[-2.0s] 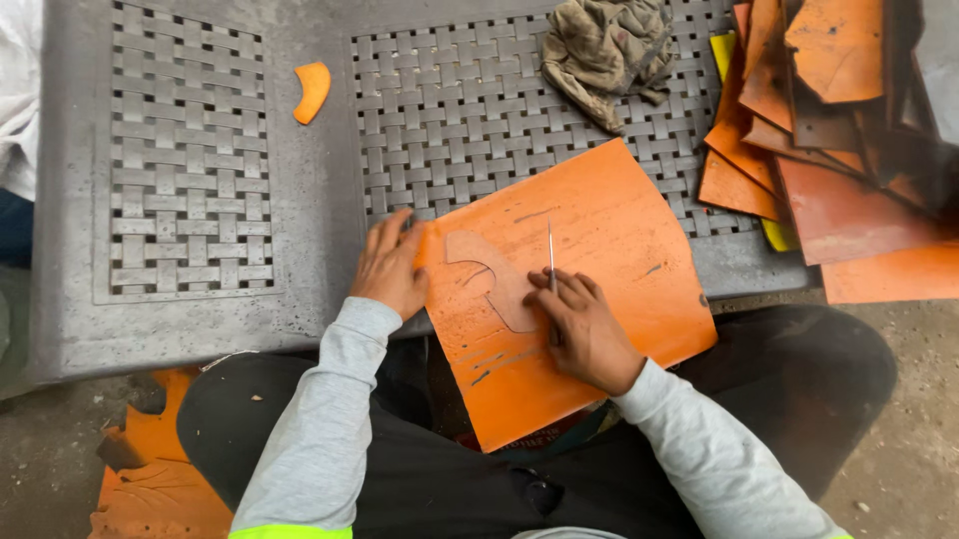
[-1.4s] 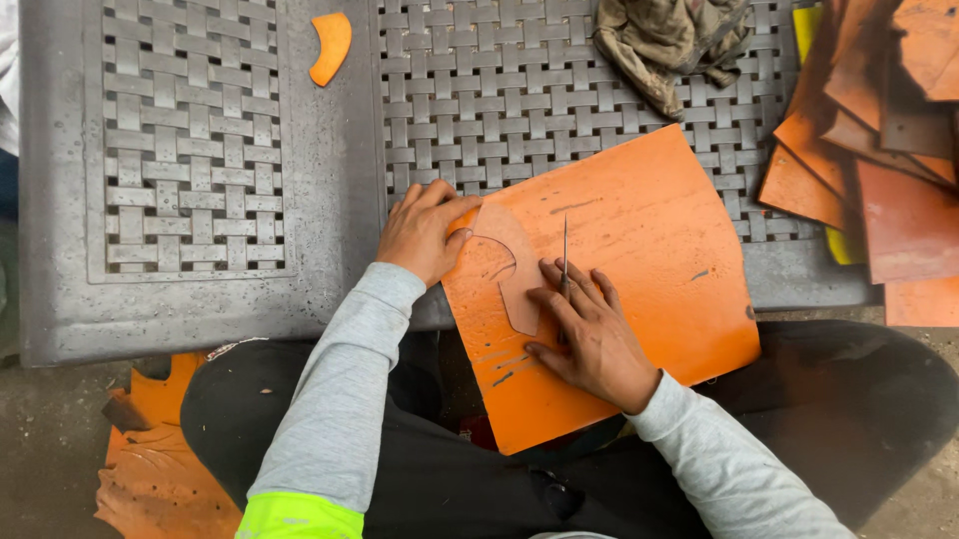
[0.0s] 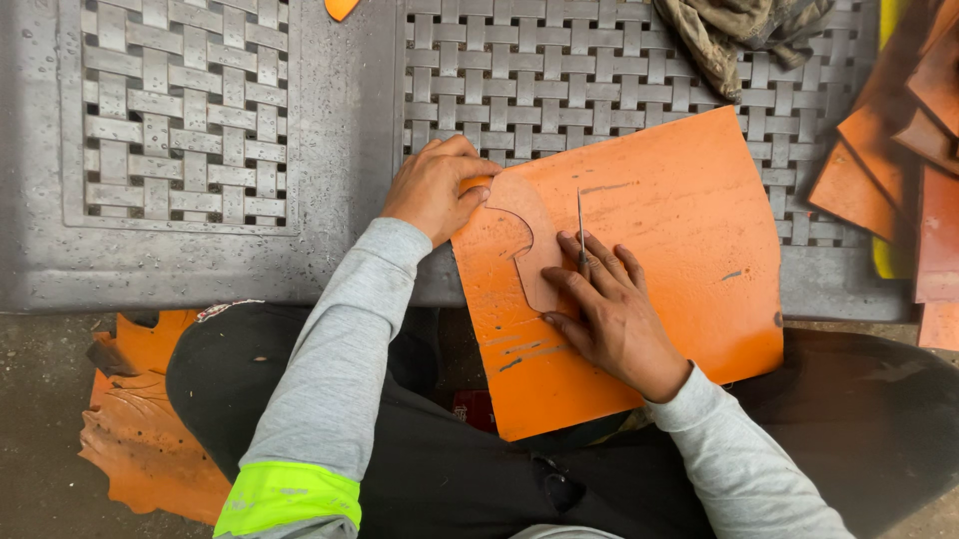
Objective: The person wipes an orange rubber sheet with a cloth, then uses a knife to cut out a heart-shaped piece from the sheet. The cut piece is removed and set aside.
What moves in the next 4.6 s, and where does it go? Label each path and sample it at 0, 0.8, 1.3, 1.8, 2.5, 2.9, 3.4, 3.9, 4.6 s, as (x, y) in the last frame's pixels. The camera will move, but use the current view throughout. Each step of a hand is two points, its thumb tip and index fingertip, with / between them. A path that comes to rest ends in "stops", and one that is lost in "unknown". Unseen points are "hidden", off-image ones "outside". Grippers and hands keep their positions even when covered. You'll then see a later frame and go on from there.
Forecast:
wooden-handled pointed tool: (583, 256) (583, 258) (584, 258) (583, 259) (583, 258) (647, 228) (576, 135) (563, 128) (590, 212)
left hand: (488, 197)/(497, 174) (491, 195)/(497, 176) (489, 196)/(496, 177) (491, 196)/(497, 177) (531, 279)/(524, 211) (536, 303)/(524, 210) stops
right hand: (548, 317)/(550, 270) (552, 320)/(550, 272) (552, 320)/(550, 274) (552, 320)/(550, 274) (551, 319)/(550, 270) (607, 258)/(607, 207) (567, 123)/(566, 130) (547, 122)/(550, 131) (576, 192)/(579, 212)

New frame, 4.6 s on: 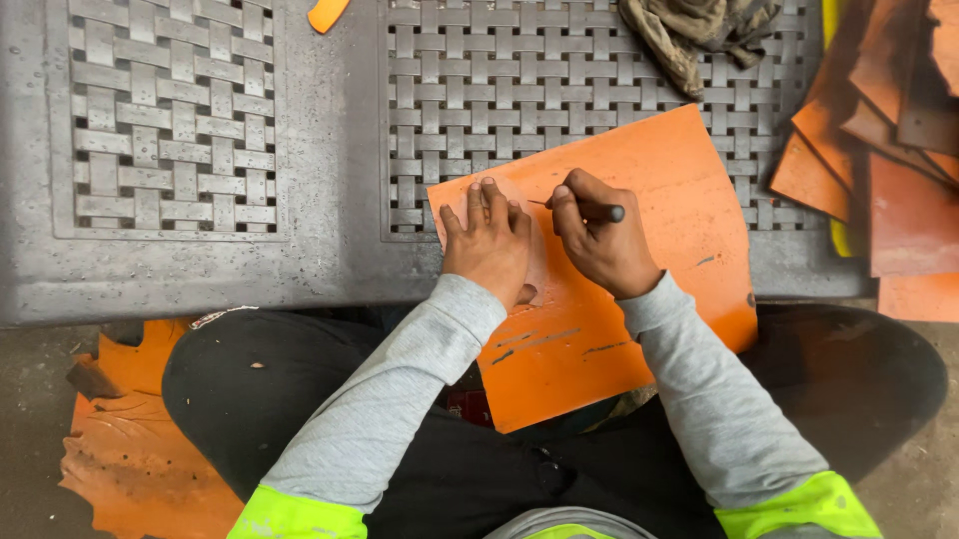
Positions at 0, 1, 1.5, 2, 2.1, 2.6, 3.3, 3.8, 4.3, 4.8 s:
wooden-handled pointed tool: (574, 208) (554, 382) (515, 352) (520, 343) (521, 342) (518, 336) (583, 353) (655, 138) (477, 116) (471, 122)
left hand: (525, 297)/(512, 206) (522, 273)/(519, 196) (509, 218)/(506, 188) (508, 216)/(513, 183) (507, 218)/(512, 183) (508, 221)/(514, 183) (514, 229)/(518, 180) (547, 206)/(522, 174) (566, 230)/(538, 209) (558, 221)/(530, 177)
right hand: (560, 189)/(563, 209) (547, 385)/(534, 360) (511, 347)/(505, 318) (510, 339)/(508, 311) (507, 334)/(509, 312) (503, 330)/(507, 320) (576, 358)/(568, 354) (640, 131)/(641, 129) (462, 125)/(476, 125) (465, 136)/(475, 131)

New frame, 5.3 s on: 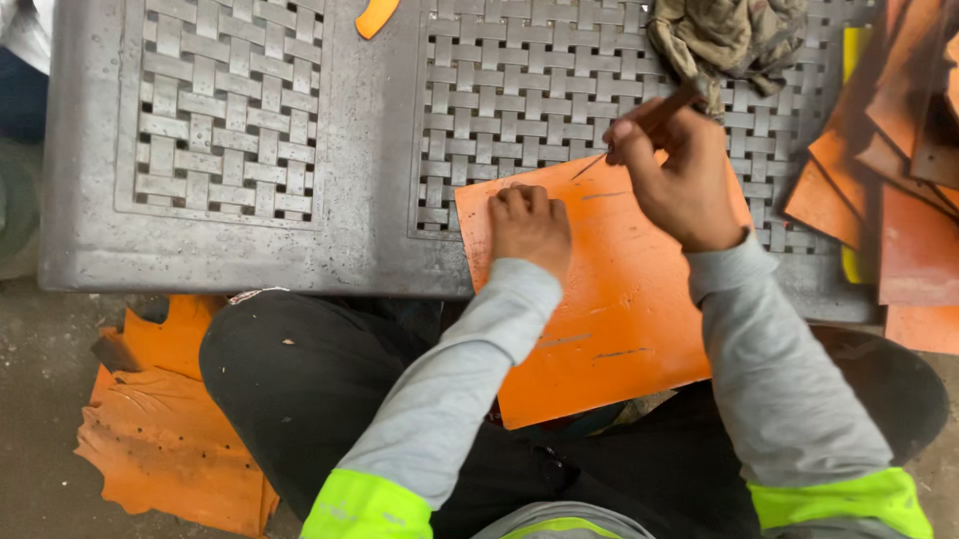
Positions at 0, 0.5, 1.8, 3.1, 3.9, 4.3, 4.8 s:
wooden-handled pointed tool: (635, 130) (563, 221) (570, 218) (718, 255) (591, 361) (542, 347) (543, 337)
left hand: (550, 235)/(541, 200) (546, 297)/(512, 174) (538, 301)/(519, 195) (546, 280)/(521, 189) (545, 270)/(553, 263) (538, 260)/(547, 261) (537, 266)/(545, 262)
right hand: (618, 130)/(614, 140) (557, 223)/(549, 217) (554, 215)/(564, 228) (695, 239)/(694, 228) (582, 366)/(578, 342) (542, 369)/(531, 340) (538, 350)/(531, 322)

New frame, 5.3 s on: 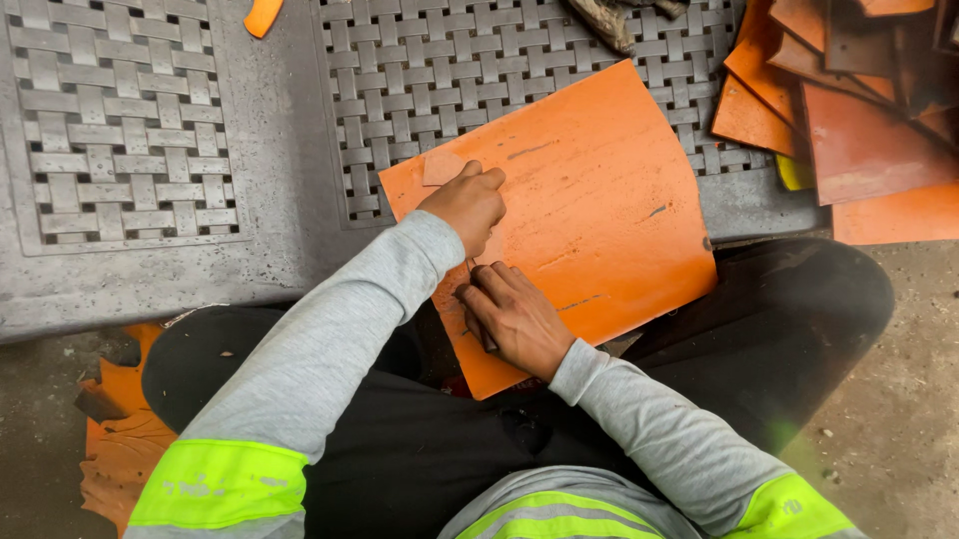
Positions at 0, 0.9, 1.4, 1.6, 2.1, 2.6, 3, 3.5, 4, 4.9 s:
curved pinkish-orange template: (477, 205) (477, 205) (477, 205) (477, 205) (425, 169) (392, 148) (467, 152) (520, 205) stops
wooden-handled pointed tool: (478, 302) (525, 308) (705, 222) (706, 178) (708, 167) (711, 195) (684, 209) (568, 237) (556, 233) (552, 227)
left hand: (470, 235)/(481, 232) (485, 240)/(486, 232) (485, 243)/(471, 216) (455, 229)/(426, 200) (409, 225)/(386, 181) (405, 194)/(371, 159) (398, 166)/(414, 146) (453, 150)/(471, 127) (459, 168)/(479, 137) (470, 169)/(485, 134)
right hand: (475, 315)/(463, 290) (523, 324)/(519, 322) (693, 208)/(688, 207) (679, 176)/(685, 166) (673, 184)/(683, 162) (678, 205)/(691, 182) (669, 189)/(666, 176) (564, 285)/(546, 238) (536, 279)/(532, 238) (523, 281)/(523, 233)

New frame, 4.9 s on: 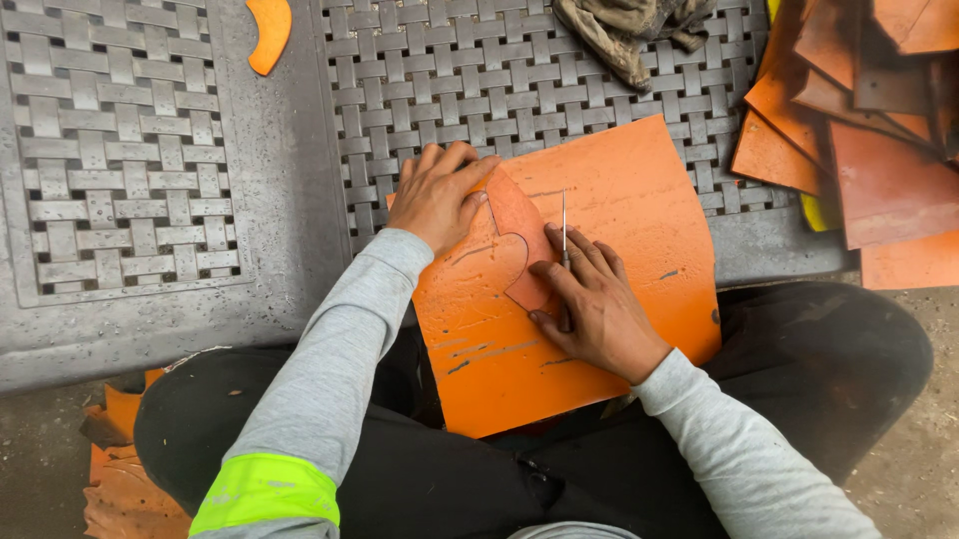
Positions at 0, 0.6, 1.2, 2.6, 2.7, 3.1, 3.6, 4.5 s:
wooden-handled pointed tool: (566, 262) (564, 262) (564, 263) (564, 260) (564, 261) (565, 260) (566, 259) (571, 167)
left hand: (482, 198)/(497, 162) (477, 198)/(494, 172) (482, 201)/(493, 172) (483, 201)/(496, 170) (483, 200)/(496, 170) (480, 199)/(496, 169) (486, 207)/(501, 172) (522, 293)/(507, 209)
right hand: (536, 317)/(536, 267) (537, 317)/(536, 269) (535, 317)/(534, 271) (537, 317)/(534, 271) (536, 317)/(535, 271) (536, 316)/(535, 271) (538, 316)/(536, 269) (558, 157)/(552, 156)

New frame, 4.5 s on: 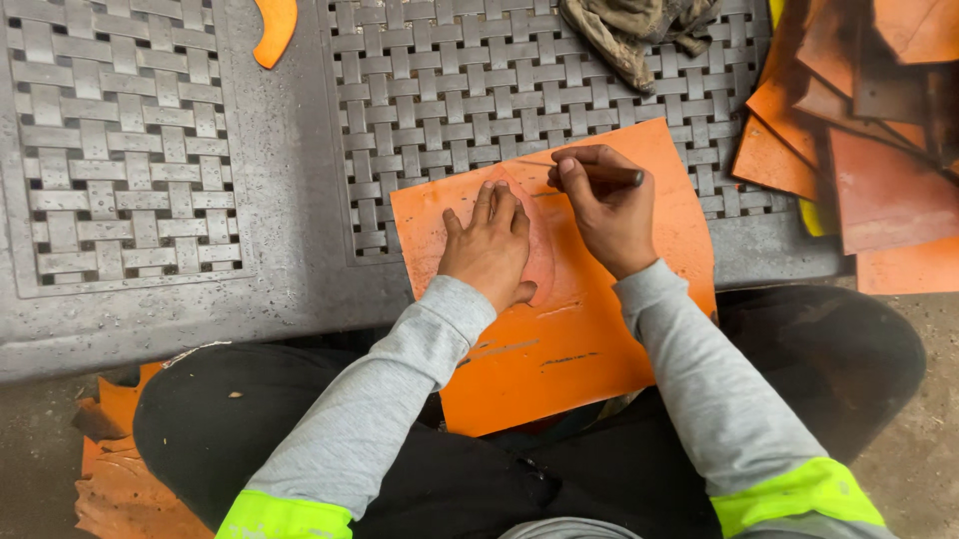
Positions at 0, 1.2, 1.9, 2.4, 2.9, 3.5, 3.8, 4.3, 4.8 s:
wooden-handled pointed tool: (578, 171) (579, 191) (587, 367) (556, 356) (565, 359) (573, 130) (498, 160) (487, 161) (478, 125)
left hand: (525, 295)/(512, 211) (527, 289)/(520, 205) (526, 290)/(524, 207) (524, 287)/(527, 208) (527, 282)/(532, 207) (569, 221)/(538, 185) (574, 235)/(544, 195) (572, 234)/(547, 193) (560, 232)/(542, 186)
right hand: (566, 160)/(559, 159) (567, 163)/(565, 195) (573, 334)/(572, 363) (541, 351)/(542, 341) (554, 358)/(561, 355) (559, 150)/(563, 146) (494, 169)/(499, 157) (489, 172)/(488, 154) (475, 134)/(480, 126)

